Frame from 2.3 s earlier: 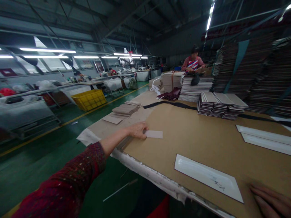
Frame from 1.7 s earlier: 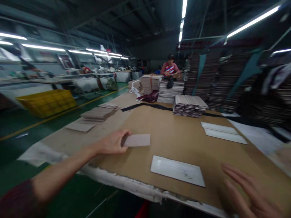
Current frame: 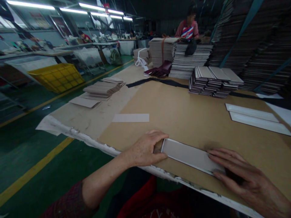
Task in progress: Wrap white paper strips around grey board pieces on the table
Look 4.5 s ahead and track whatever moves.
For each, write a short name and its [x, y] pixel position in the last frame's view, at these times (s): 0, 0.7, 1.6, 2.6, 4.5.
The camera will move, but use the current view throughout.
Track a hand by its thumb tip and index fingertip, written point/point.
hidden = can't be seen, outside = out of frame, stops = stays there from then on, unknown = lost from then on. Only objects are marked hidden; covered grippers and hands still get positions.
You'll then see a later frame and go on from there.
grey board piece: [192, 156] [191, 157] [190, 155] [188, 154] [219, 64]
white paper strip: [189, 165] [189, 165] [190, 163] [189, 162] [218, 66]
left hand: [166, 157]/[171, 138] [167, 154]/[172, 139] [166, 151]/[171, 145] [166, 152]/[171, 146] unknown
right hand: [214, 173]/[208, 157] [214, 174]/[207, 157] [215, 172]/[207, 157] [215, 173]/[207, 159] [223, 70]/[221, 72]

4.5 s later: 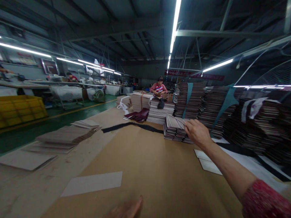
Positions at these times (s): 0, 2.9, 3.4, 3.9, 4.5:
grey board piece: [93, 183] [91, 189] outside outside outside

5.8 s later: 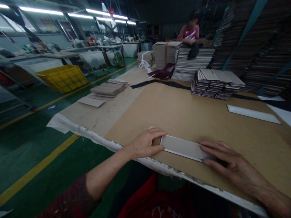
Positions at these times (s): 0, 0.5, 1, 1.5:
left hand: [165, 147]/[168, 136] [164, 147]/[169, 140] [164, 147]/[169, 139] [168, 156]/[169, 142]
right hand: [205, 160]/[198, 148] [207, 160]/[198, 148] [207, 161]/[197, 148] [199, 163]/[195, 150]

